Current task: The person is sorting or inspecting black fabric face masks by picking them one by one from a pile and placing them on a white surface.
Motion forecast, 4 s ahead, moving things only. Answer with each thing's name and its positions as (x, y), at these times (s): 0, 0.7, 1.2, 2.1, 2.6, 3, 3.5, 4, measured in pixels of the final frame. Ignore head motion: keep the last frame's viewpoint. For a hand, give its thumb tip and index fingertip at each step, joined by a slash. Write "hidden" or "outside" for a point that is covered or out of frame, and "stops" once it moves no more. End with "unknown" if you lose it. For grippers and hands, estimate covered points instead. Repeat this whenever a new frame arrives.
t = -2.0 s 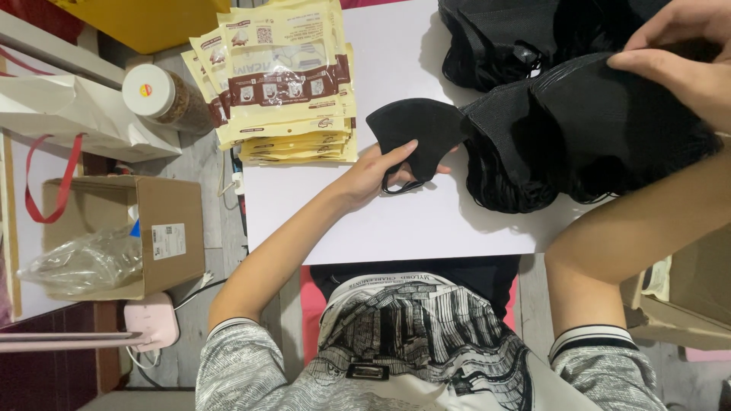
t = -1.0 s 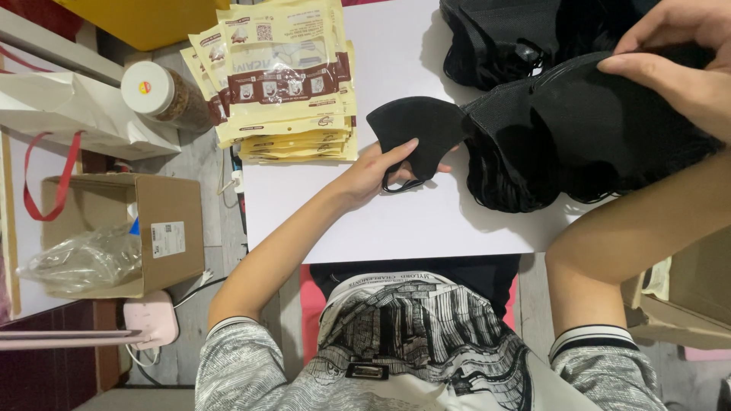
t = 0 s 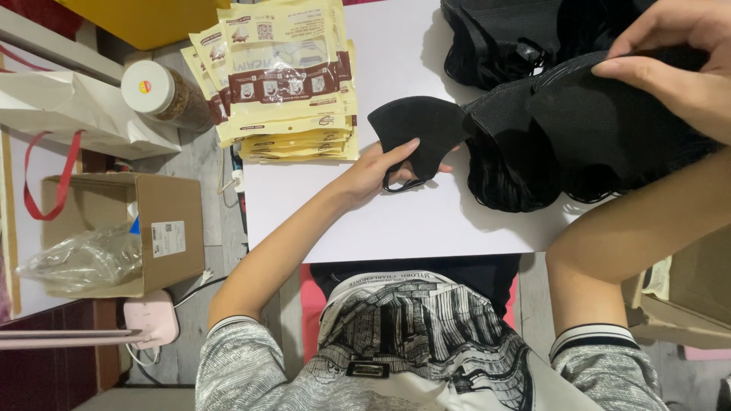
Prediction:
black fabric face mask: (621, 119) (617, 120) (611, 129) (495, 162) (459, 209) (428, 195) (417, 177) (415, 158)
left hand: (418, 141)/(444, 145) (419, 141)/(445, 144) (419, 140)/(444, 139) (417, 143)/(419, 157) (420, 141)/(448, 155) (419, 145)/(406, 169) (419, 145)/(436, 144) (420, 153)/(438, 143)
right hand: (593, 63)/(611, 65) (593, 63)/(609, 68) (589, 72)/(597, 76) (519, 133)/(506, 115) (472, 193)/(466, 184) (459, 176)/(440, 173) (439, 162)/(449, 158) (441, 141)/(453, 132)

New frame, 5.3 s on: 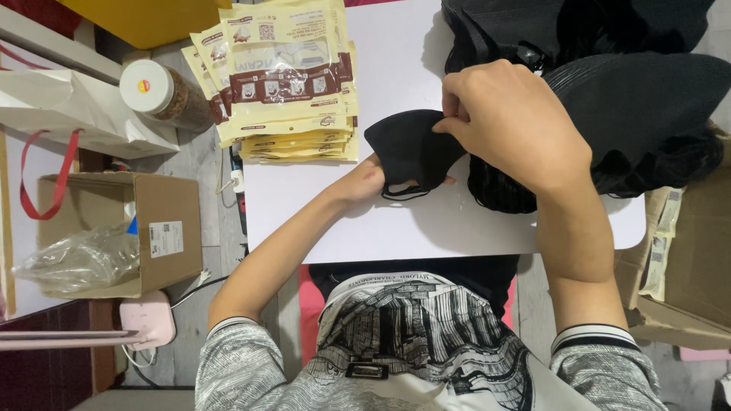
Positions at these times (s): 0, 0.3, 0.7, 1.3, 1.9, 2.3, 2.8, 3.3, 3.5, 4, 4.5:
small stack of black face masks: (411, 144) (411, 143) (412, 144) (411, 143) (412, 160) (410, 157) stops
left hand: (415, 163)/(445, 147) (414, 162)/(443, 148) (417, 162)/(444, 146) (359, 126)/(421, 137) (393, 129)/(427, 122) (386, 121)/(420, 112) (376, 115)/(415, 126) (387, 121)/(419, 104) (388, 122)/(419, 121) (399, 129)/(424, 117) (392, 126)/(416, 129)
right hand: (442, 128)/(461, 122) (442, 129)/(463, 125) (444, 125)/(460, 102) (440, 127)/(460, 125) (434, 140)/(447, 132) (432, 139)/(464, 142) (429, 147)/(456, 146) stops

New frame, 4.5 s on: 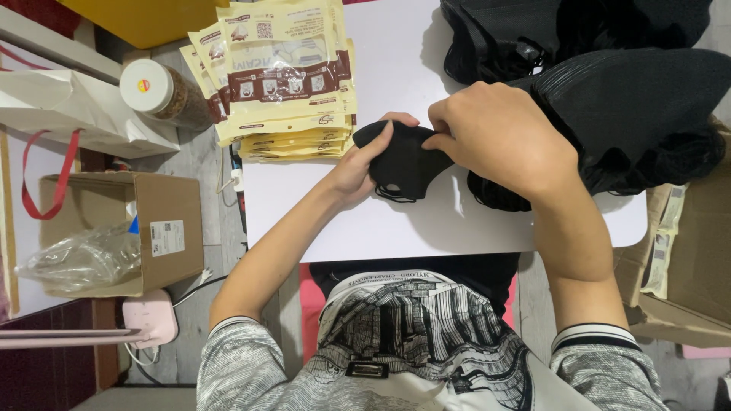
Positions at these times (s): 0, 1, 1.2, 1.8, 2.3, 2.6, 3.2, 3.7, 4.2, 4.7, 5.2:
small stack of black face masks: (404, 156) (404, 157) (404, 157) (404, 158) (404, 157) (404, 157) (404, 156) (404, 156) (402, 159) (408, 144) (415, 125)
left hand: (390, 123)/(415, 126) (390, 122)/(418, 124) (390, 122)/(418, 124) (388, 121)/(418, 125) (388, 121)/(418, 126) (388, 121)/(418, 126) (390, 121)/(418, 125) (390, 121)/(418, 125) (390, 122)/(417, 128) (412, 162)/(432, 155) (412, 142)/(436, 143)
right hand: (429, 143)/(456, 141) (430, 143)/(455, 140) (429, 141)/(454, 140) (429, 143)/(456, 143) (429, 143)/(456, 143) (430, 142)/(455, 143) (429, 141)/(456, 144) (429, 142)/(456, 143) (428, 147)/(457, 149) (441, 131)/(470, 134) (514, 107)/(545, 95)

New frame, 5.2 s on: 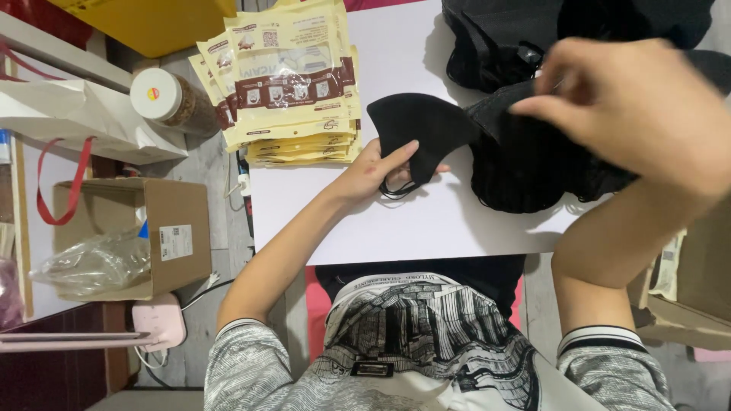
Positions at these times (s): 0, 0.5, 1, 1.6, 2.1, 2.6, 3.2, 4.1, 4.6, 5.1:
small stack of black face masks: (418, 129) (416, 122) (407, 113) (405, 111) (407, 112) (404, 111) (404, 110) (403, 109) (405, 109) (409, 112)
black fabric face mask: (629, 109) (629, 109) (629, 109) (629, 109) (629, 109) (629, 109) (622, 111) hidden hidden (618, 77)
left hand: (415, 146)/(439, 147) (412, 139)/(435, 136) (406, 131)/(424, 122) (404, 127)/(420, 116) (407, 129)/(421, 119) (404, 127)/(420, 115) (404, 127)/(419, 115) (404, 123)/(420, 116) (406, 121)/(420, 118) (408, 128)/(422, 121)
right hand: (516, 110)/(546, 98) (611, 73)/(643, 34) (608, 74)/(623, 38) (612, 71)/(632, 41) (616, 65)/(642, 40) (619, 61)/(641, 37) (615, 73)/(644, 49) unknown

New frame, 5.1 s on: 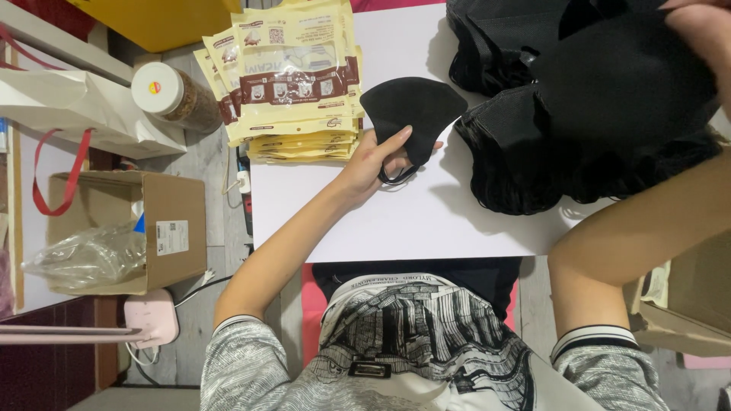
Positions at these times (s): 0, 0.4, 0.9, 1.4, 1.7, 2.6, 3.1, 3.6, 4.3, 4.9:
small stack of black face masks: (412, 113) (411, 114) (412, 114) (411, 114) (399, 103) (411, 126) (412, 128) (416, 134) (407, 149) (416, 141)
black fabric face mask: (623, 82) (547, 116) (476, 164) (409, 193) (406, 146) (412, 132) hidden hidden hidden hidden
left hand: (412, 129)/(425, 122) (410, 129)/(429, 129) (411, 130)/(425, 130) (412, 132)/(405, 150) (411, 134)/(412, 148) (386, 151)/(395, 148) (416, 156)/(433, 143) (395, 150)/(416, 131) (389, 116)/(419, 115) (400, 119)/(433, 102)
right hand: (668, 16)/(652, 17) (574, 50)/(569, 60) (508, 141)/(495, 132) (430, 173)/(448, 164) (429, 130)/(444, 122) (437, 110)/(452, 107) (440, 109)/(454, 97) (439, 109)/(452, 109) (426, 132)/(441, 125) (450, 136)/(470, 112)

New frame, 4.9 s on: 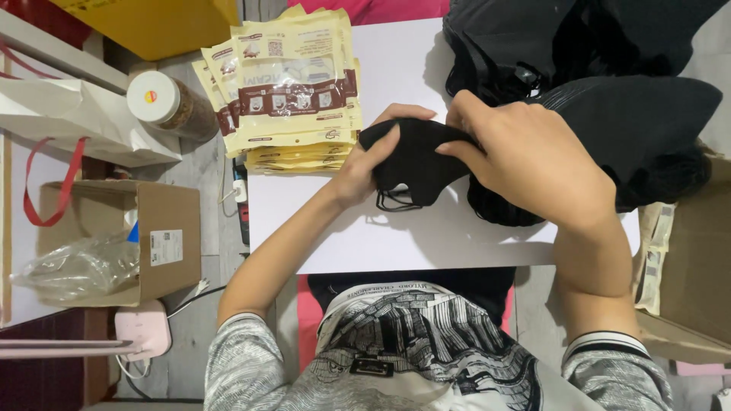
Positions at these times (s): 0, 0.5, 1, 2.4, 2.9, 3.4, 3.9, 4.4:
small stack of black face masks: (413, 154) (413, 165) (414, 166) (422, 147) stops
left hand: (397, 133)/(430, 116) (397, 133)/(428, 137) (402, 139)/(426, 139) (426, 171)/(449, 147) (426, 172)/(454, 153) stops
right hand: (446, 149)/(466, 126) (440, 160)/(458, 139) (439, 164)/(457, 144) (458, 140)/(478, 126) stops

